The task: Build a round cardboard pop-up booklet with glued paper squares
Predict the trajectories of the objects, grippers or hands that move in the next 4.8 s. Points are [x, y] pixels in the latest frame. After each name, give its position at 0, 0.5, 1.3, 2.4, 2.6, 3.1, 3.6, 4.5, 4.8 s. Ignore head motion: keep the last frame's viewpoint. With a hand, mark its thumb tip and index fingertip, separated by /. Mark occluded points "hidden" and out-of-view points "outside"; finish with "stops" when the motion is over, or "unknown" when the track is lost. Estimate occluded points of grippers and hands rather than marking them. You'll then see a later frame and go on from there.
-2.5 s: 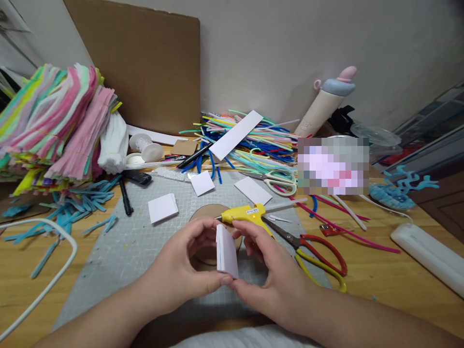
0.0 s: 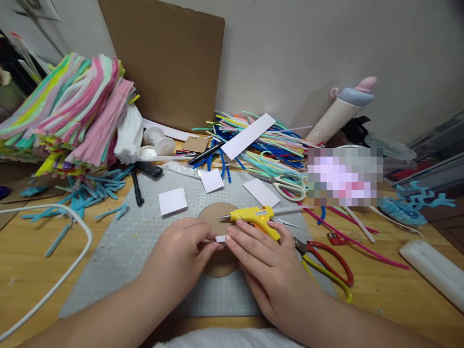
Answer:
stack of glued white paper squares: [221, 239] [221, 238] [242, 251] [244, 253] [246, 254] [247, 260] [246, 257] [250, 266] [252, 275]
left hand: [216, 240]/[213, 249] [216, 241]/[213, 249] [232, 251]/[235, 249] [240, 258]/[236, 263] [240, 259]/[235, 264] [247, 264]/[242, 262] [243, 260]/[240, 262] [249, 269]/[246, 265] [248, 277]/[250, 275]
right hand: [251, 261]/[223, 242] [252, 263]/[223, 242] [252, 259]/[246, 259] [244, 264]/[244, 267] [244, 263]/[246, 263] [245, 267]/[244, 271] [245, 265]/[245, 268] [248, 270]/[247, 267] [253, 278]/[248, 276]

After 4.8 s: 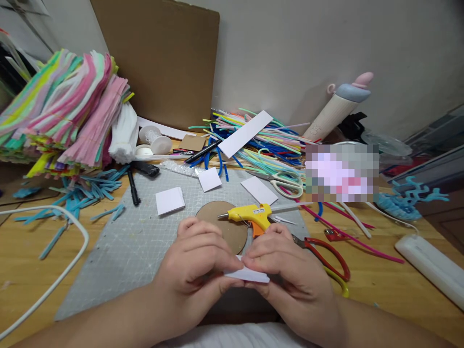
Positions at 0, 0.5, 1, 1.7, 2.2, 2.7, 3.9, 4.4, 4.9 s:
stack of glued white paper squares: [246, 274] [221, 236] [220, 236] [218, 233] [213, 240] [205, 229] [222, 233] stops
white paper square: [209, 179] [209, 179] [209, 179] [209, 179] [209, 179] [209, 179] [212, 176] [217, 222] [228, 241]
yellow hot glue gun: [255, 214] [255, 214] [255, 214] [255, 214] [257, 215] [263, 201] [331, 203] [308, 237] [293, 239]
left hand: [244, 275]/[246, 273] [224, 238]/[222, 238] [225, 239]/[221, 239] [219, 237]/[226, 230] [213, 257]/[200, 224] [202, 238]/[196, 210] [218, 183]/[212, 173] [209, 213]/[228, 211] [220, 239]/[242, 226]
right hand: [249, 276]/[245, 274] [242, 256]/[229, 233] [244, 249]/[227, 235] [264, 241]/[248, 218] [267, 232]/[280, 233] [275, 220]/[275, 228] [314, 205]/[294, 204] [299, 243]/[273, 241] [286, 251]/[274, 251]

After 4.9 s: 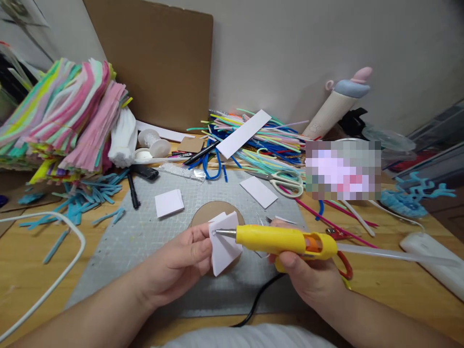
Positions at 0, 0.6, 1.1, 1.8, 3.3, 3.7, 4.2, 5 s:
white paper square: [224, 244] [219, 235] [227, 227] [227, 227] [224, 225] [221, 219] [218, 220] [212, 220]
yellow hot glue gun: [288, 242] [295, 226] [285, 218] [266, 236] [274, 227] [283, 219] [282, 220] [277, 221]
left hand: [215, 242]/[238, 229] [207, 235]/[234, 222] [112, 176]/[138, 177] [195, 209]/[190, 197] [227, 238]/[222, 213] [224, 235]/[216, 203] [230, 237]/[219, 199] [224, 241]/[210, 199]
right hand: [281, 254]/[272, 253] [279, 229]/[282, 239] [269, 219]/[272, 235] [254, 244]/[256, 252] [267, 236]/[267, 247] [273, 221]/[271, 244] [279, 218]/[269, 244] [277, 219]/[264, 248]

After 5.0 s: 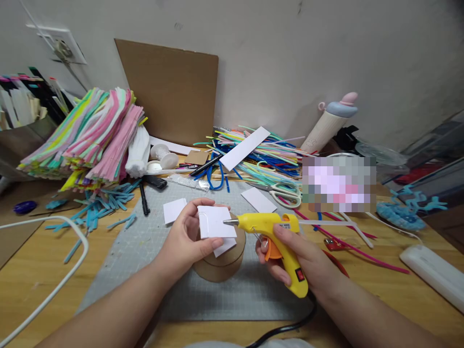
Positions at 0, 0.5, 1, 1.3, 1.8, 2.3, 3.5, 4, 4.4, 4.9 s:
white paper square: [216, 222] [214, 218] [218, 213] [224, 212] [223, 209] [227, 216] [222, 216] [214, 207] [219, 213] [216, 209]
yellow hot glue gun: [273, 227] [274, 231] [272, 235] [274, 233] [273, 230] [276, 237] [287, 227] [285, 237] [278, 245] [288, 229]
left hand: [226, 241]/[215, 206] [205, 218]/[225, 205] [205, 206]/[226, 208] [212, 212]/[232, 212] [211, 213]/[228, 212] [217, 225]/[237, 221] [213, 228]/[235, 220] [209, 219]/[226, 215] [216, 229]/[233, 218] [209, 221]/[226, 216]
right hand: [273, 225]/[262, 252] [267, 234]/[257, 251] [261, 241]/[255, 256] [263, 235]/[258, 252] [266, 233]/[255, 245] [268, 244]/[258, 246] [274, 230]/[267, 229] [271, 244]/[263, 239] [266, 254]/[258, 246] [274, 235]/[265, 232]

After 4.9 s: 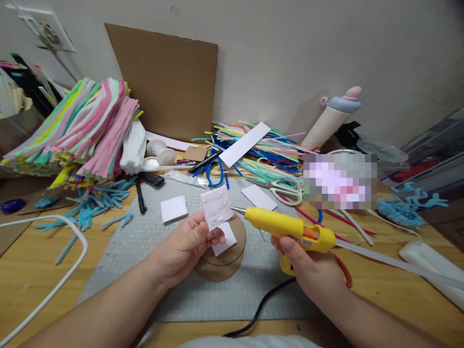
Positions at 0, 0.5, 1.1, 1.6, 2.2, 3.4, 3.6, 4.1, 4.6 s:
white paper square: [217, 208] [219, 208] [222, 210] [230, 218] [226, 214] [218, 209] [218, 225] [221, 232] [222, 234]
yellow hot glue gun: [291, 228] [289, 223] [296, 224] [290, 232] [291, 227] [290, 206] stops
left hand: [209, 220]/[227, 214] [211, 220]/[230, 218] [214, 223]/[233, 215] [220, 232]/[236, 231] [219, 228]/[238, 226] [216, 225]/[213, 213] [217, 242]/[210, 216] [216, 251]/[209, 240] [218, 253]/[210, 240]
right hand: [276, 235]/[267, 230] [274, 226]/[270, 227] [280, 226]/[271, 228] [275, 239]/[269, 239] [275, 230]/[273, 237] [285, 207]/[275, 210] [283, 208]/[274, 211] stops

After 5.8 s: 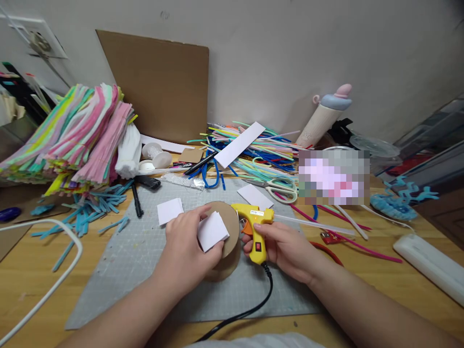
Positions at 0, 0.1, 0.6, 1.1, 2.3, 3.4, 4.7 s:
stack of glued white paper squares: [215, 234] [213, 233] [215, 238] [191, 213] [217, 238] stops
white paper square: [212, 231] [211, 230] [214, 235] [189, 211] [215, 239] stops
yellow hot glue gun: [256, 218] [257, 215] [255, 217] [253, 225] [247, 223] stops
left hand: [217, 238]/[212, 211] [217, 238]/[211, 211] [217, 244]/[216, 217] [197, 212]/[188, 198] [217, 256]/[219, 220] [211, 260]/[226, 232] [214, 257]/[225, 239]
right hand: [252, 225]/[246, 229] [255, 222]/[249, 225] [253, 227]/[243, 222] [252, 235]/[247, 241] [221, 260]/[214, 223] [218, 260]/[209, 229] [217, 261]/[200, 234]

